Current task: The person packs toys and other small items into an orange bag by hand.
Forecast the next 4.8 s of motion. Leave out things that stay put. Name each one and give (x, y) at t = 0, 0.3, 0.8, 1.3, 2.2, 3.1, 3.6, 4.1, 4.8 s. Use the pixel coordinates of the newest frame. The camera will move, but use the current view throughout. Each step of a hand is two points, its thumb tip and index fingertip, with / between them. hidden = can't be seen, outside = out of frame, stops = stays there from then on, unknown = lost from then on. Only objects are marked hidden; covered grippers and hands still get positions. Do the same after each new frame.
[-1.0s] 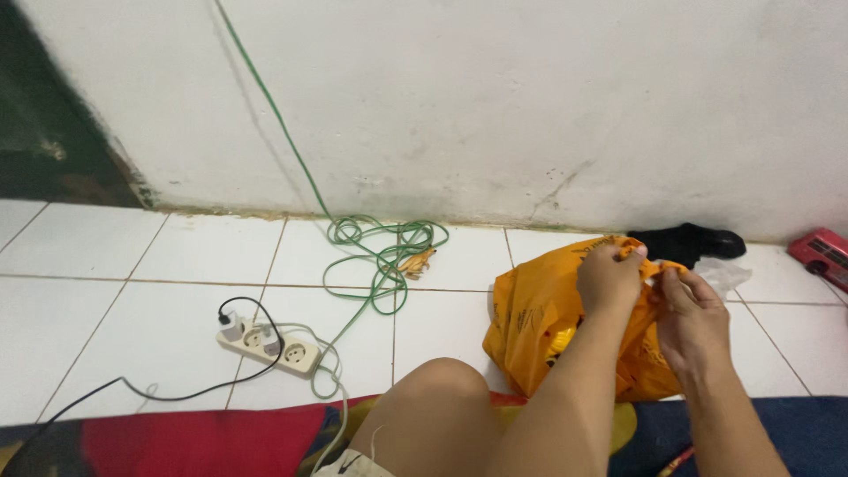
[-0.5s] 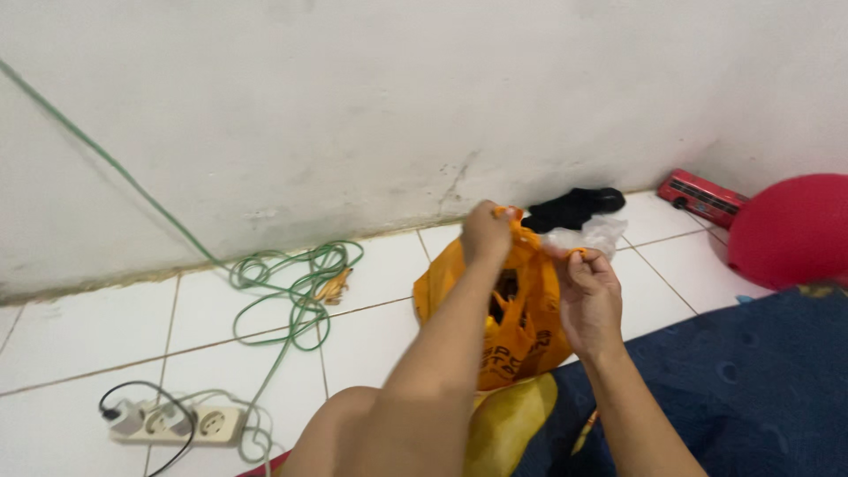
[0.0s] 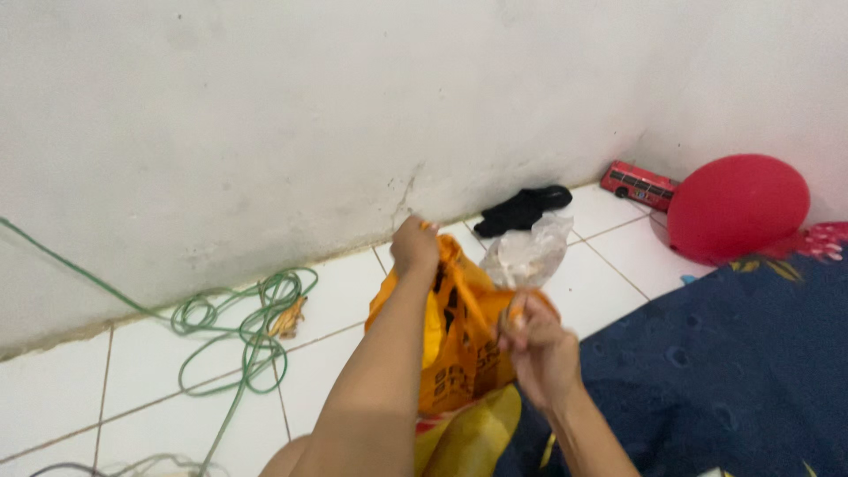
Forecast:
orange shopping bag: (457, 331) (460, 330) (457, 335) (456, 332) (440, 312) (427, 322) (432, 311) (446, 316) (451, 316)
small toy giraffe: (286, 318) (286, 318) (286, 318) (286, 318) (286, 318) (300, 335) (368, 216) hidden hidden
left hand: (439, 223)/(428, 228) (465, 218)/(456, 223) (466, 224)/(462, 227) (504, 265)/(495, 246) (407, 244)/(403, 221) (304, 345)/(302, 334) (374, 232)/(362, 215) (426, 275)/(429, 263) (446, 264)/(435, 224)
right hand: (524, 330)/(520, 311) (565, 243)/(558, 244) (489, 270)/(494, 288) (491, 293)/(494, 304) (475, 257)/(472, 251) (396, 263)/(392, 255) (442, 240)/(447, 225) (465, 310)/(454, 297) (493, 290)/(492, 255)

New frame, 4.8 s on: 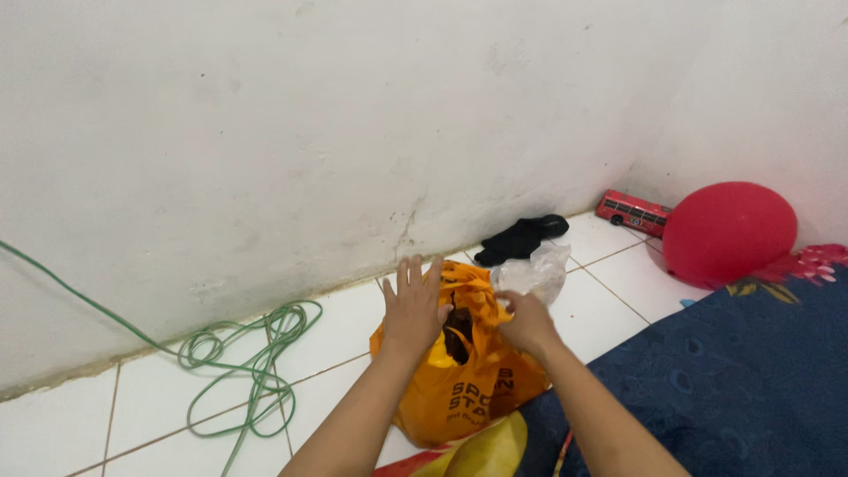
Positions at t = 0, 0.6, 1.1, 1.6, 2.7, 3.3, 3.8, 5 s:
orange shopping bag: (457, 358) (467, 357) (449, 365) (465, 262) (447, 274) (433, 300) (442, 275) (378, 218)
left hand: (450, 305)/(438, 264) (445, 285)/(440, 288) (484, 306)/(477, 309) (417, 252)/(419, 239) (428, 274)/(426, 251) (432, 290)/(428, 266) (411, 218)/(401, 197) (358, 213)/(358, 213)
right hand: (499, 329)/(497, 292) (492, 345)/(515, 282) (453, 340)/(469, 309) (490, 232)/(495, 219) (429, 263)/(433, 264) (445, 256)/(456, 252) (456, 217)/(436, 165) (376, 136)/(370, 148)

